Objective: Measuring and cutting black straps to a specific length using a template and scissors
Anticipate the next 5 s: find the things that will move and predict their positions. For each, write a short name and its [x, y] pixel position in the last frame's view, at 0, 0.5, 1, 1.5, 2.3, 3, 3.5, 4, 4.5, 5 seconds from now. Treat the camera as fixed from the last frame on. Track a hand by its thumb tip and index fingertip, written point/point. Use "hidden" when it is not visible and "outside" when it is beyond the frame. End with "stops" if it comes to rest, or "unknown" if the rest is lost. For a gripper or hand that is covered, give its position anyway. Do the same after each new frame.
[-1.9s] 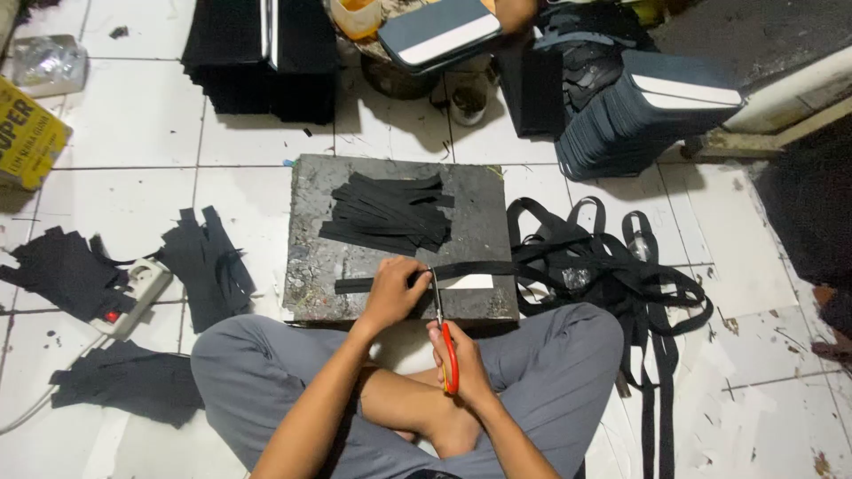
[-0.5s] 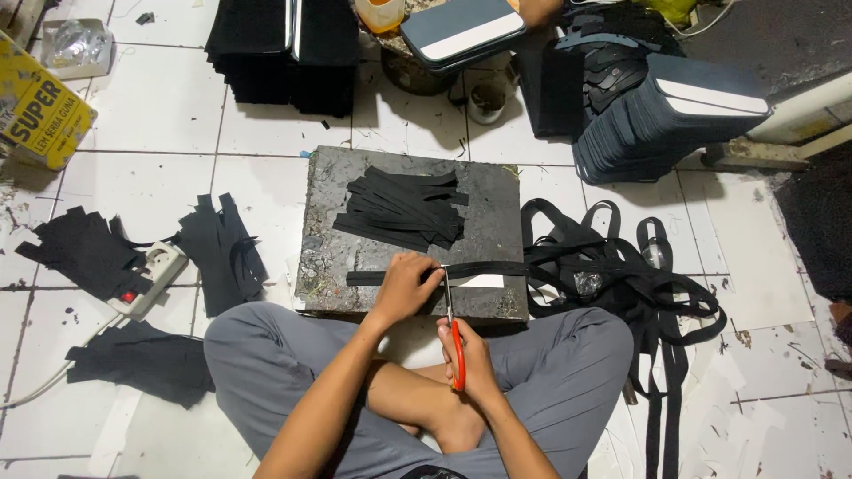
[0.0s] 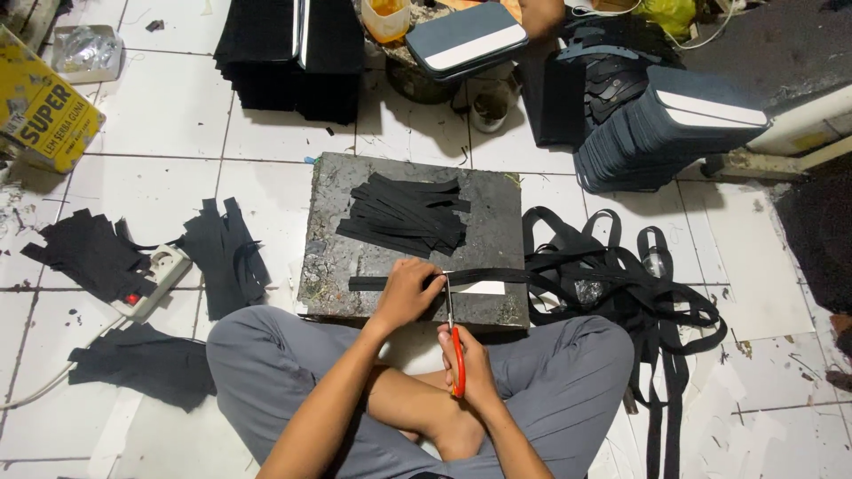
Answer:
red-handled scissors: [454, 346] [455, 346] [455, 347] [457, 343] [460, 351] [453, 346] [452, 342] [452, 338] [451, 344] [490, 363]
long black strap: [503, 274] [502, 277] [502, 278] [501, 276] [500, 281] [500, 285] [497, 287] [500, 288] [500, 288] [513, 289]
cut black strap piece: hidden hidden hidden hidden hidden hidden hidden hidden [378, 289] [398, 249]
left hand: [442, 280]/[439, 277] [442, 279]/[438, 277] [431, 274]/[409, 227] [437, 280]/[439, 255] [438, 282]/[433, 282] [435, 282]/[433, 287] [434, 283]/[431, 291] [435, 282]/[429, 291] [436, 281]/[431, 290] [426, 238]/[424, 239]
right hand: [444, 337]/[437, 333] [444, 338]/[438, 335] [443, 339]/[438, 336] [445, 335]/[439, 332] [449, 342]/[443, 338] [443, 335]/[436, 333] [441, 330]/[434, 333] [443, 325]/[435, 330] [445, 331]/[438, 343] [486, 351]/[473, 355]

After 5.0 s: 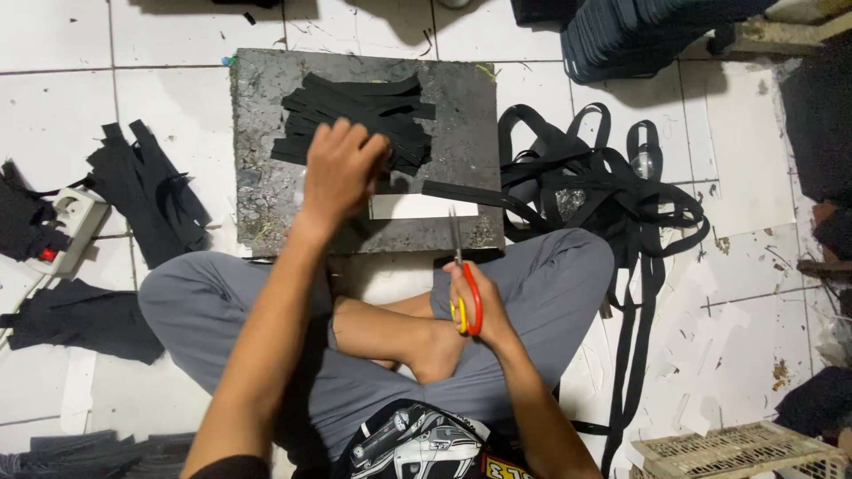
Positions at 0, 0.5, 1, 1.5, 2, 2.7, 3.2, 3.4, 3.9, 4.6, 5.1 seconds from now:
red-handled scissors: [465, 279] [501, 268] [495, 267] [503, 272] [499, 271] [502, 270] [501, 267] [500, 267] [486, 272] [421, 265] [415, 259]
left hand: [382, 145]/[380, 147] [459, 185]/[465, 158] [462, 248]/[460, 208] [453, 246]/[449, 206] [477, 245]/[470, 200] [479, 248]/[476, 201] [481, 246]/[476, 200] [481, 246]/[477, 199] [461, 225]/[456, 184] [397, 205]/[391, 210] [391, 204]/[388, 206]
right hand: [460, 269]/[447, 270] [492, 256]/[481, 259] [485, 257]/[476, 258] [492, 260]/[484, 263] [489, 262]/[482, 266] [491, 262]/[485, 265] [490, 258]/[483, 262] [489, 258]/[482, 262] [475, 265]/[469, 262] [411, 257]/[403, 256] [406, 252]/[398, 257]

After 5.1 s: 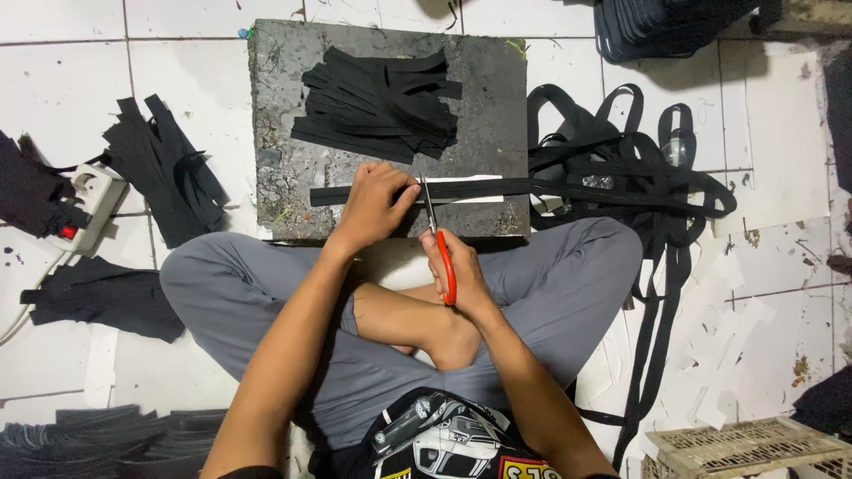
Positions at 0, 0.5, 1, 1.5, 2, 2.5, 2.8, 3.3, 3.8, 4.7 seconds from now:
red-handled scissors: [439, 247] [438, 246] [503, 271] [519, 262] [513, 263] [521, 260] [521, 260] [522, 259] [524, 260] [439, 261]
long black strap: [503, 186] [505, 185] [517, 181] [529, 191] [528, 194] [528, 192] [528, 191] [528, 191] [529, 192] [506, 183]
cut black strap piece: hidden [346, 197] [354, 134] hidden hidden hidden hidden hidden hidden hidden
left hand: [418, 189]/[414, 191] [418, 190]/[413, 194] [420, 138]/[404, 139] [477, 209]/[492, 173] [477, 244]/[475, 202] [475, 242]/[476, 202] [475, 243]/[476, 202] [474, 242]/[476, 201] [473, 242]/[476, 202] [419, 177]/[409, 184]
right hand: [431, 240]/[422, 245] [430, 235]/[425, 255] [499, 255]/[483, 258] [509, 252]/[500, 255] [504, 254]/[496, 258] [508, 252]/[500, 256] [509, 252]/[502, 254] [512, 249]/[503, 249] [513, 250]/[504, 252] [428, 259]/[424, 254]

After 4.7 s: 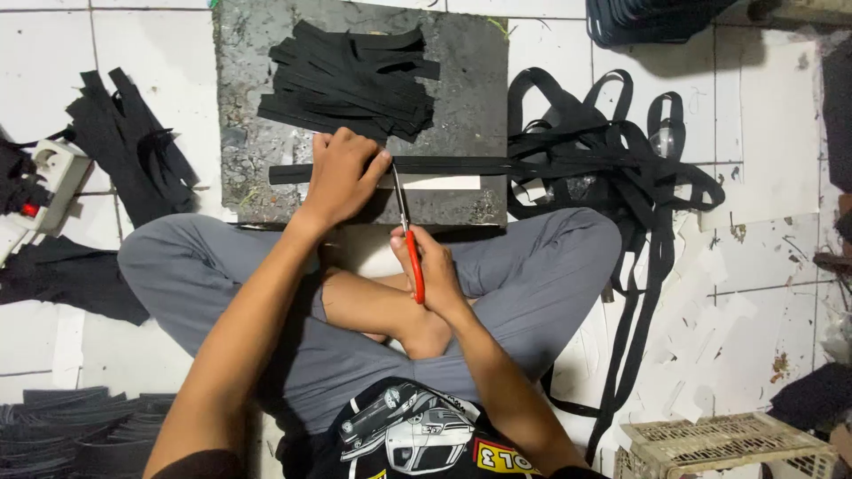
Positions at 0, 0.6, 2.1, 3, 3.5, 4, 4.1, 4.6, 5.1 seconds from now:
red-handled scissors: [410, 243] [406, 236] [493, 256] [499, 250] [497, 250] [481, 254] [460, 254] [409, 242] [402, 233]
long black strap: [482, 165] [480, 163] [502, 177] [505, 177] [504, 177] [501, 177] [499, 176] [480, 174] [474, 176]
left hand: [391, 157]/[381, 163] [382, 166]/[377, 176] [478, 220]/[477, 178] [469, 227]/[469, 183] [469, 226]/[469, 183] [442, 190]/[441, 151] [432, 173]/[432, 144] [385, 163]/[381, 175] [381, 165]/[378, 176]
right hand: [398, 241]/[396, 235] [394, 227]/[390, 231] [483, 246]/[475, 254] [488, 239]/[481, 244] [486, 240]/[478, 245] [471, 247]/[466, 246] [450, 249]/[447, 244] [397, 234]/[395, 233] [389, 223]/[385, 228]

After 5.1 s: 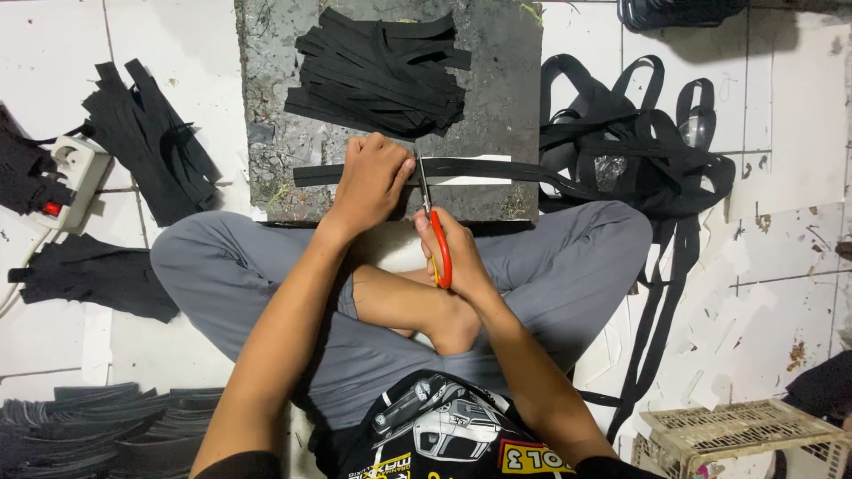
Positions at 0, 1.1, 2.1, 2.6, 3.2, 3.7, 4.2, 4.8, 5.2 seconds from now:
red-handled scissors: [434, 229] [487, 258] [527, 245] [529, 244] [527, 243] [495, 245] [438, 236] [433, 229] [433, 229]
long black strap: [509, 170] [522, 171] [539, 175] [540, 173] [538, 175] [542, 171] [515, 167] stops
cut black strap piece: [338, 174] [354, 131] hidden hidden hidden hidden hidden hidden hidden
left hand: [414, 159]/[409, 170] [407, 120]/[395, 121] [492, 223]/[495, 176] [492, 222]/[495, 177] [491, 220]/[491, 174] [465, 182]/[462, 142] [408, 164]/[402, 171] stops
right hand: [422, 219]/[415, 223] [481, 245]/[466, 248] [515, 236]/[508, 239] [520, 235]/[511, 237] [517, 234]/[508, 238] [484, 240]/[479, 235] [425, 228]/[419, 228] [423, 219]/[417, 232] [422, 217]/[420, 240]

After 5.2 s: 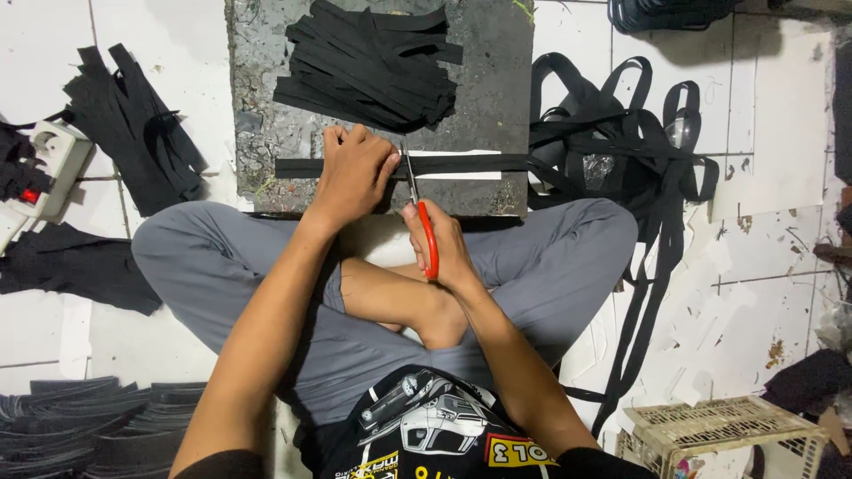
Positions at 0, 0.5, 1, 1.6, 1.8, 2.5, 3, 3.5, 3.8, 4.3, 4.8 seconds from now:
red-handled scissors: [422, 220] [423, 220] [484, 249] [516, 238] [518, 235] [522, 235] [519, 235] [520, 232] [520, 230] [514, 233] [429, 231]
long black strap: [501, 162] [500, 157] [517, 160] [530, 162] [529, 163] [531, 169] [529, 168] [527, 165] [526, 164] [526, 163] [502, 160]
cut black strap piece: hidden [321, 168] [352, 102] hidden hidden hidden hidden hidden hidden hidden hidden
left hand: [397, 154]/[391, 161] [395, 152]/[389, 161] [409, 90]/[398, 90] [483, 208]/[480, 162] [478, 210]/[477, 163] [473, 211]/[472, 167] [504, 212]/[502, 163] [507, 211]/[505, 163] [507, 209]/[506, 162] [501, 202]/[499, 155] [399, 149]/[391, 152]
right hand: [411, 207]/[409, 231] [414, 207]/[406, 220] [476, 237]/[462, 245] [509, 228]/[498, 233] [509, 225]/[500, 234] [511, 225]/[504, 237] [509, 226]/[502, 234] [510, 223]/[503, 232] [510, 222]/[502, 231] [505, 226]/[498, 228] [419, 226]/[412, 225]

